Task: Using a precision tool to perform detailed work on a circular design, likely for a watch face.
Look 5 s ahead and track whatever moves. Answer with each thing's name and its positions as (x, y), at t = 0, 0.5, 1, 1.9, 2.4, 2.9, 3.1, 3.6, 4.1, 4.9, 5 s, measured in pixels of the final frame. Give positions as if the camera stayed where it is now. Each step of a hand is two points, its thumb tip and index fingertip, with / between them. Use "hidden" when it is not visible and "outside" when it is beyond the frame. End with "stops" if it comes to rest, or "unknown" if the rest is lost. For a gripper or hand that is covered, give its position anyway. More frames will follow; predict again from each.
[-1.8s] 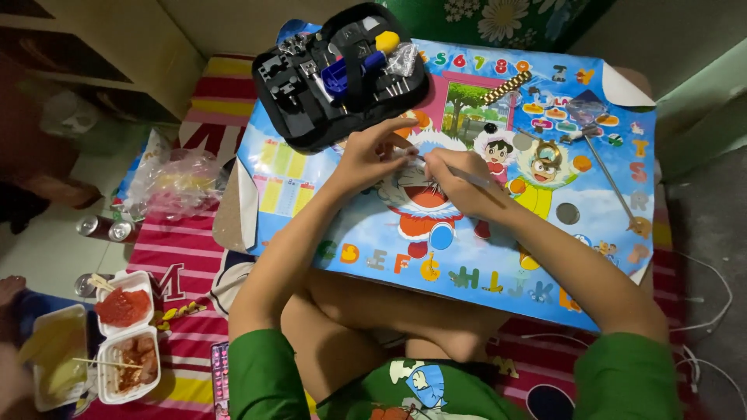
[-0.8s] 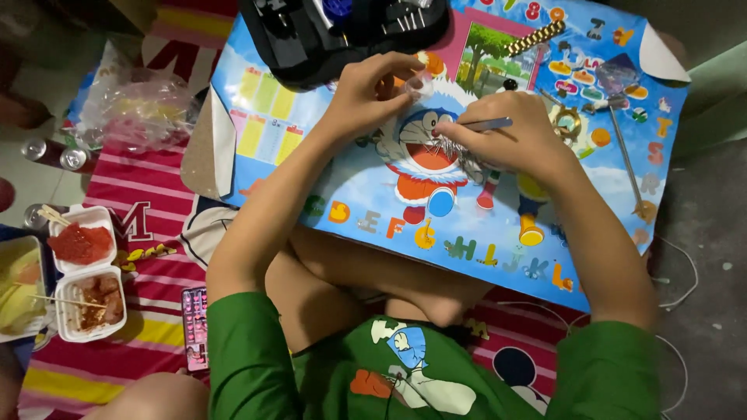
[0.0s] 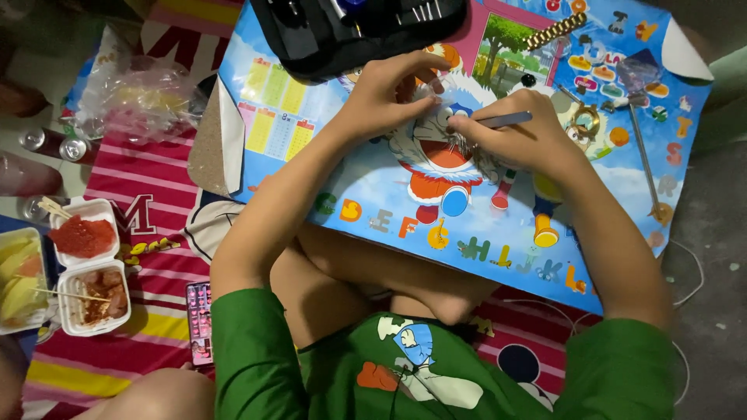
metal tweezers: (495, 121) (483, 130) (499, 115) (506, 118) (507, 131) (481, 158) (471, 163) (466, 164) (468, 165) (487, 153) (491, 158)
small clear plastic container: (431, 89) (427, 88) (427, 90) (425, 106) (423, 106) (392, 36) (394, 44) (400, 54) (414, 61) (436, 112) (439, 117)
left hand: (433, 102)/(447, 66) (432, 102)/(444, 67) (430, 102)/(443, 71) (424, 120)/(450, 83) (425, 114)/(443, 82) (384, 53)/(370, 20) (398, 57)/(377, 27) (405, 68)/(392, 37) (416, 83)/(412, 37) (440, 130)/(453, 83) (442, 130)/(454, 87)
right hand: (457, 122)/(477, 145) (451, 127)/(462, 138) (464, 110)/(477, 136) (465, 107)/(470, 126) (468, 107)/(503, 146) (458, 134)/(472, 152) (454, 134)/(465, 153) (442, 136)/(459, 160) (444, 137)/(457, 155) (466, 151)/(479, 146) (464, 151)/(482, 148)

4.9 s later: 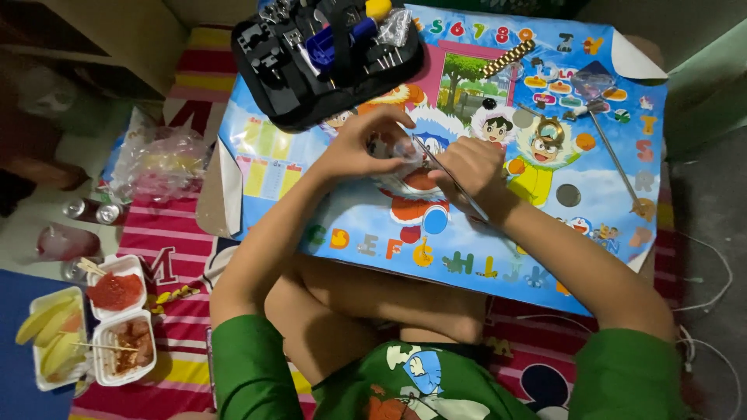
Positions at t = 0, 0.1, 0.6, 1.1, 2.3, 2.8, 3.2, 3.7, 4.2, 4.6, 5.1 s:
metal tweezers: (451, 178) (454, 182) (446, 180) (448, 178) (489, 180) (479, 181) (467, 168) (490, 180) (484, 180) (469, 195) (443, 205)
small clear plastic container: (404, 149) (407, 153) (399, 143) (397, 144) (419, 155) (419, 155) (419, 155) (419, 155) (419, 155) (419, 155) (408, 147)
left hand: (410, 163)/(413, 124) (411, 163)/(415, 127) (408, 153)/(415, 107) (400, 149)/(407, 111) (409, 140)/(398, 88) (441, 333)/(389, 316) (469, 336)/(438, 306) (505, 279)/(485, 250) (509, 276)/(485, 243) (392, 131)/(375, 129) (402, 170)/(405, 135)
right hand: (428, 179)/(446, 173) (426, 179)/(448, 175) (425, 174)/(446, 177) (424, 171)/(446, 178) (461, 163)/(463, 175) (444, 158)/(452, 181) (441, 149)/(457, 171) (462, 152)/(466, 189) (452, 156)/(460, 193) (442, 175)/(450, 193) (416, 191)/(431, 192)

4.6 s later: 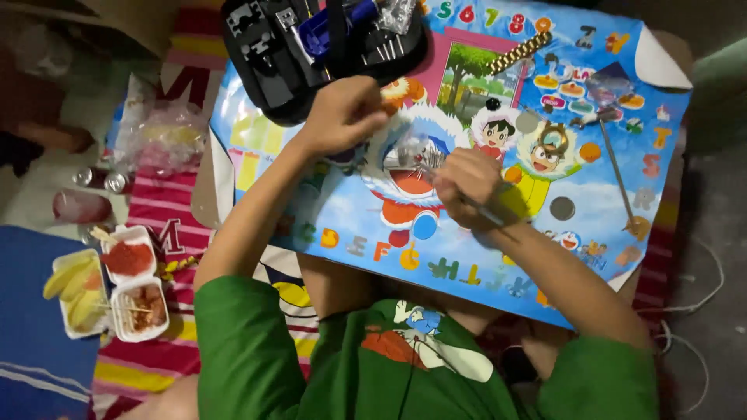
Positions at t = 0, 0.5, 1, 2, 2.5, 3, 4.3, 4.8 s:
metal tweezers: (465, 198) (436, 207) (435, 218) (414, 211) (417, 215) (418, 210) (413, 214) (415, 217)
small clear plastic container: (411, 149) (405, 136) (401, 139) (383, 108) (387, 110) stops
left hand: (387, 120)/(369, 114) (396, 162)/(402, 122) (409, 146)/(399, 132) (394, 118)/(386, 100) (397, 120)/(388, 102) stops
right hand: (437, 176)/(446, 193) (408, 191)/(425, 189) (403, 202)/(437, 212) (392, 198)/(417, 209) (396, 194)/(413, 208) (397, 195)/(416, 209) (392, 200)/(413, 208) (388, 203)/(415, 213)

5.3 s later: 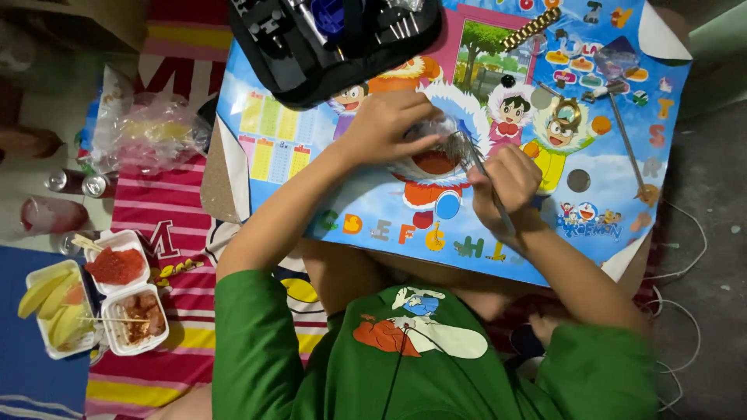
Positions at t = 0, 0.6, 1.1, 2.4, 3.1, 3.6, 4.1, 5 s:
metal tweezers: (487, 183) (478, 181) (474, 179) (488, 180) (465, 204) (532, 45) (500, 73) (522, 206)
right hand: (470, 180)/(476, 178) (458, 169)/(470, 178) (449, 167)/(472, 180) (467, 151)/(467, 177) (443, 198)/(425, 156) (479, 10)/outside (458, 53)/outside (485, 171)/(510, 135)

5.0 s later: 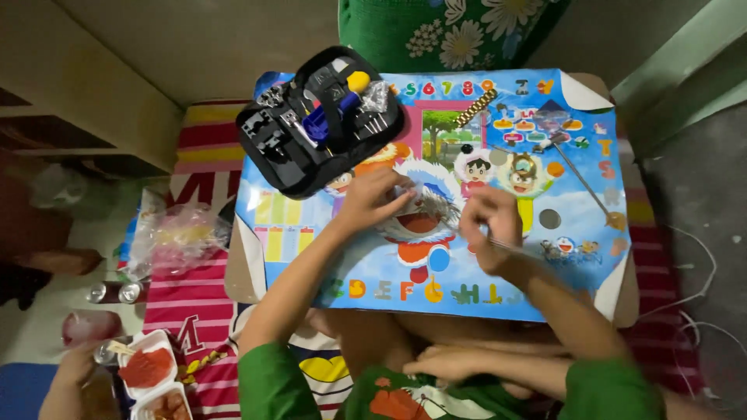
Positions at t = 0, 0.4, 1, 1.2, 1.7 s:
metal tweezers: (502, 245) (514, 324) (563, 310) (591, 277) (621, 270)
right hand: (463, 221)/(473, 188) (471, 298)/(471, 253) (539, 256)/(538, 239) (578, 243)/(565, 218) (596, 234)/(593, 220)

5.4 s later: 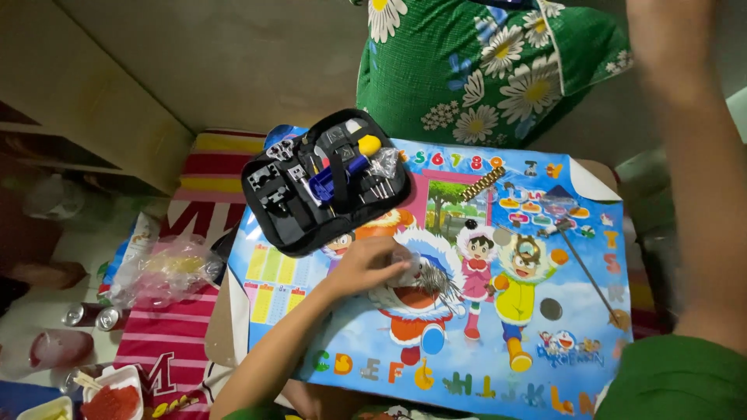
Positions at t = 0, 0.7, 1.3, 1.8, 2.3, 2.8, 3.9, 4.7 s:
metal tweezers: hidden outside hidden hidden outside (461, 293) (469, 296) outside
small clear plastic container: (407, 264) (398, 254) (400, 257) (402, 260) (402, 257) (404, 256) (400, 247) (398, 250)
right hand: outside outside outside outside outside (450, 291)/(458, 295) (446, 303)/(441, 296) outside

